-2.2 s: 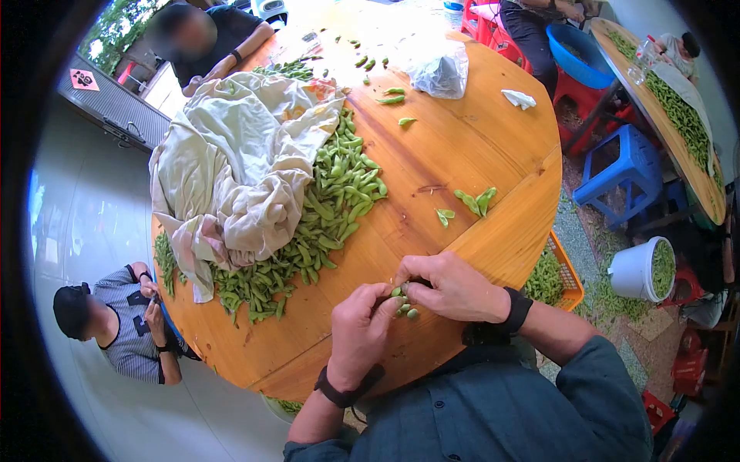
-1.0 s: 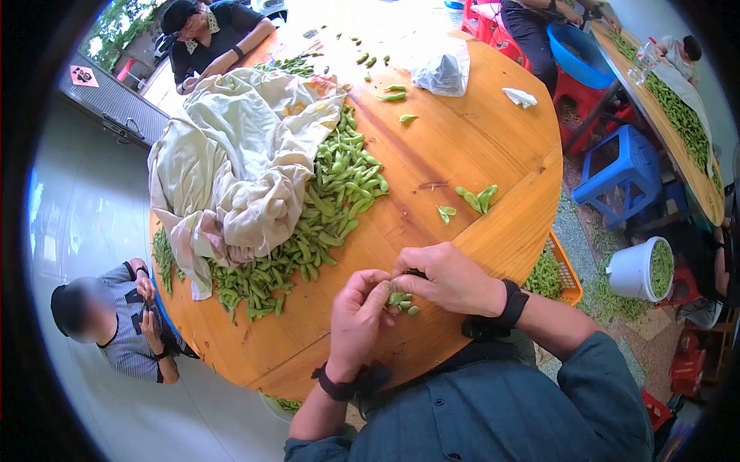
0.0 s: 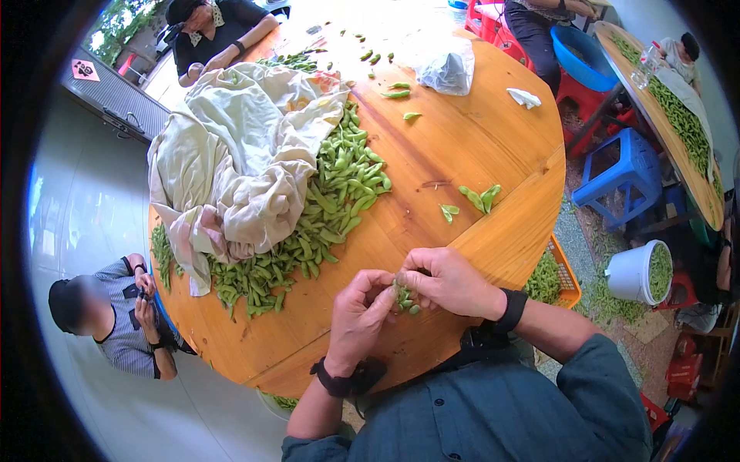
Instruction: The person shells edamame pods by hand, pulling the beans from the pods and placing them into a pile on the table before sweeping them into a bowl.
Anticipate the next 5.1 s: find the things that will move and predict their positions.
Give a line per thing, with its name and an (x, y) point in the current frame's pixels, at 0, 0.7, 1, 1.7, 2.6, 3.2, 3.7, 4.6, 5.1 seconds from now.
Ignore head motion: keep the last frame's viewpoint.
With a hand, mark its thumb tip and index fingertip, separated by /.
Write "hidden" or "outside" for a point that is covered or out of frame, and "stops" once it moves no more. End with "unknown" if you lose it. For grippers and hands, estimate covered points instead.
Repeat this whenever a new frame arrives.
small black snips: (420, 273) (430, 258) (435, 250) hidden (417, 280) (413, 278) (421, 276) stops
green edamame pod: (400, 290) (413, 275) (417, 264) (464, 216) stops
green edamame pod: hidden hidden hidden hidden (390, 283) (395, 282) (398, 290) (400, 293) (394, 287)
left hand: (394, 288)/(393, 279) (396, 294)/(392, 286) (400, 291)/(396, 283) (308, 255)/(298, 250) (383, 290)/(386, 283) (396, 292)/(395, 289) (406, 299)/(407, 296) (398, 295)/(406, 295) (386, 284)/(397, 288)
right hand: (398, 274)/(404, 285) (422, 261)/(426, 254) (422, 258)/(426, 255) (430, 260)/(420, 251) (406, 282)/(397, 271) (406, 277)/(401, 270) (407, 284)/(404, 282) (409, 285)/(407, 285) (409, 280)/(406, 287)

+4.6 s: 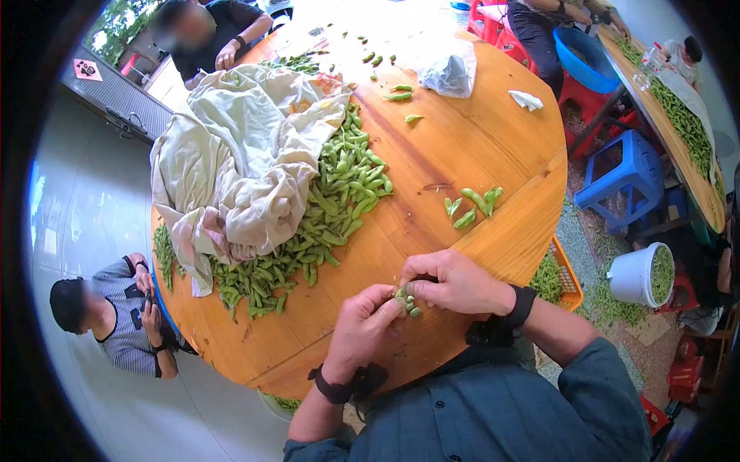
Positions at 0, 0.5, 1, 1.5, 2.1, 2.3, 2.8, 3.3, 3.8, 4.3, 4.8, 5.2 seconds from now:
small black snips: (423, 278) (424, 275) (418, 271) (413, 276) (437, 247) (434, 254) (428, 274) (418, 275) stops
green edamame pod: (401, 296) (395, 289) (394, 286) (400, 295) (424, 255) (452, 229) (458, 227) stops
left hand: (399, 297)/(406, 298) (387, 287)/(398, 290) (383, 281)/(397, 287) (401, 291)/(402, 278) (389, 292)/(390, 284) (405, 306)/(409, 294) (326, 257)/(330, 246) (334, 253)/(334, 240) (394, 288)/(395, 281) stops
right hand: (410, 288)/(407, 288) (409, 283)/(407, 290) (396, 278)/(397, 276) (403, 282)/(407, 274) (430, 254)/(430, 248) (466, 224)/(466, 209) (434, 273)/(427, 267) (420, 277)/(412, 272) (411, 280)/(406, 275) (416, 275)/(408, 267) (417, 279)/(412, 281) (413, 280)/(414, 279)

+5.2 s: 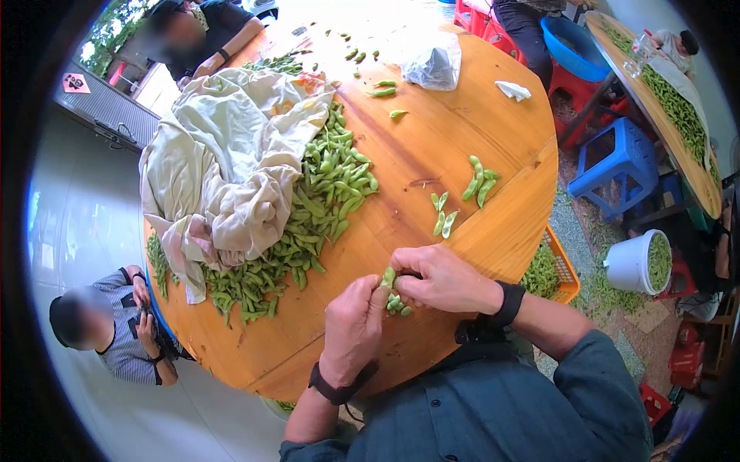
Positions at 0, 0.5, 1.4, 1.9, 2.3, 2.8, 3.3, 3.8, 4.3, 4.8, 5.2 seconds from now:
small black snips: (408, 275) (407, 275) (402, 276) (412, 270) (414, 271) (430, 249) (423, 256) (414, 263) (405, 271) hidden hidden
long green edamame pod: (386, 281) (383, 285) (368, 283) (384, 279) (388, 280) (405, 258) (435, 216) (455, 204) stops
left hand: (386, 290)/(383, 281) (375, 286)/(385, 291) (361, 285)/(358, 283) (372, 287)/(364, 283) (379, 287)/(388, 278) (377, 272)/(377, 261) (396, 277)/(391, 272) (345, 236)/(338, 228) (381, 281)/(377, 273) (390, 287)/(384, 282) (376, 284)/(374, 286)
right hand: (401, 280)/(402, 278) (399, 288)/(395, 292) (393, 281)/(396, 272) (394, 280)/(394, 275) (394, 284)/(392, 290) (422, 250)/(425, 247) (453, 209)/(459, 211) (441, 238)/(433, 230) (404, 271)/(397, 262) (400, 284)/(402, 279) (397, 278)/(401, 277)

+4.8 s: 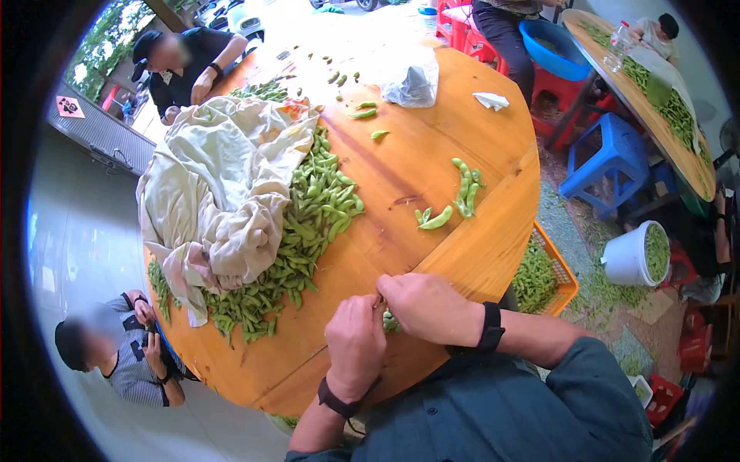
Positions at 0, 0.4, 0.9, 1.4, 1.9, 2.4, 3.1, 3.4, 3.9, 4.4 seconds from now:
short green edamame pod: (373, 299) (371, 303) (364, 303) (372, 293) (366, 294) (367, 293) (389, 279) (424, 231) (410, 248) (410, 248)
left hand: (379, 303)/(373, 298) (366, 300)/(364, 302) (359, 294)/(357, 296) (367, 295)/(363, 294) (351, 283)/(366, 294) (357, 280)/(371, 291) (367, 289)/(368, 291) (356, 301)/(353, 296) (299, 278)/(295, 271) (356, 298)/(356, 294)
right hand: (389, 299)/(390, 294) (385, 293)/(388, 292) (388, 295)/(386, 296) (387, 289)/(386, 287) (385, 287)/(383, 285) (377, 296)/(375, 280) (392, 274)/(399, 267) (436, 233)/(438, 220) (415, 280)/(406, 272) (387, 290)/(377, 280)

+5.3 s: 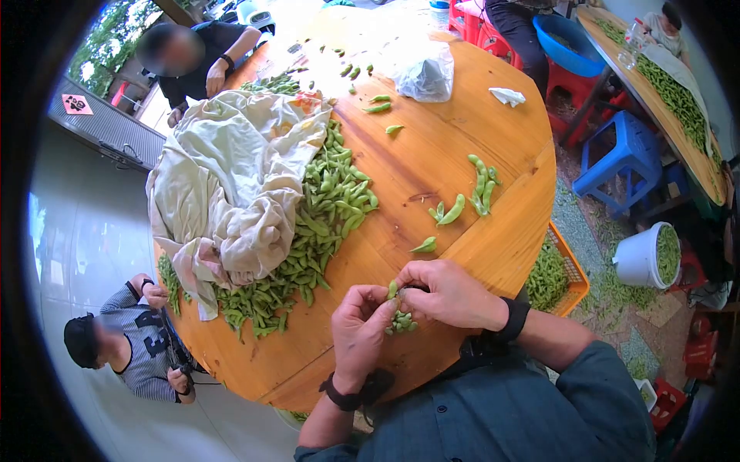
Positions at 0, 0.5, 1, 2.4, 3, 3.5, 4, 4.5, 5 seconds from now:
green edamame pod: (393, 290) (394, 292) (394, 291) (383, 294) (382, 286) (463, 193) stops
left hand: (394, 300)/(385, 293) (393, 302)/(387, 303) (395, 302)/(391, 300) (374, 284)/(382, 290) (376, 296)/(378, 285) (365, 269)/(359, 253) (345, 251)/(334, 251) (382, 290)/(376, 284) (391, 295)/(386, 292)
right hand: (405, 295)/(400, 291) (404, 291)/(400, 289) (405, 292)/(398, 288) (393, 288)/(394, 284) (395, 280)/(399, 279) (454, 245)/(464, 233) (406, 294)/(400, 288) (402, 287)/(396, 282) (403, 288)/(399, 287)

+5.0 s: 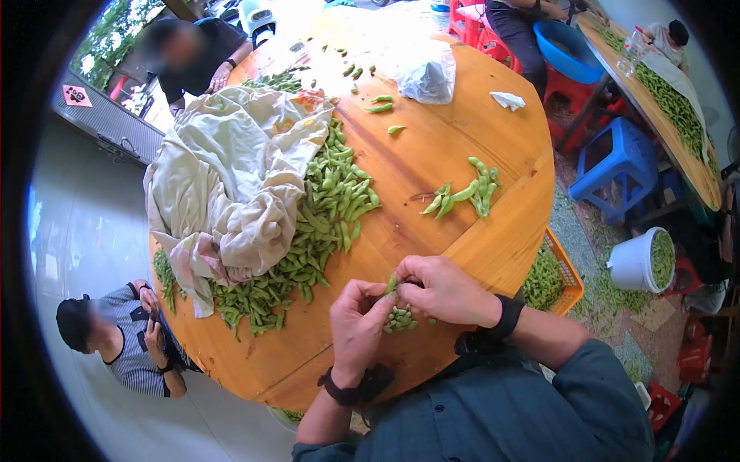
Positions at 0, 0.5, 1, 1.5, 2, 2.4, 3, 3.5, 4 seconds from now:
left hand: (392, 293)/(386, 290) (393, 299)/(389, 295) (393, 296)/(387, 289) (375, 284)/(386, 290) (377, 288)/(382, 294) (379, 289)/(378, 279) (378, 298)/(379, 288) (385, 302)/(380, 295) (392, 298)/(395, 294)

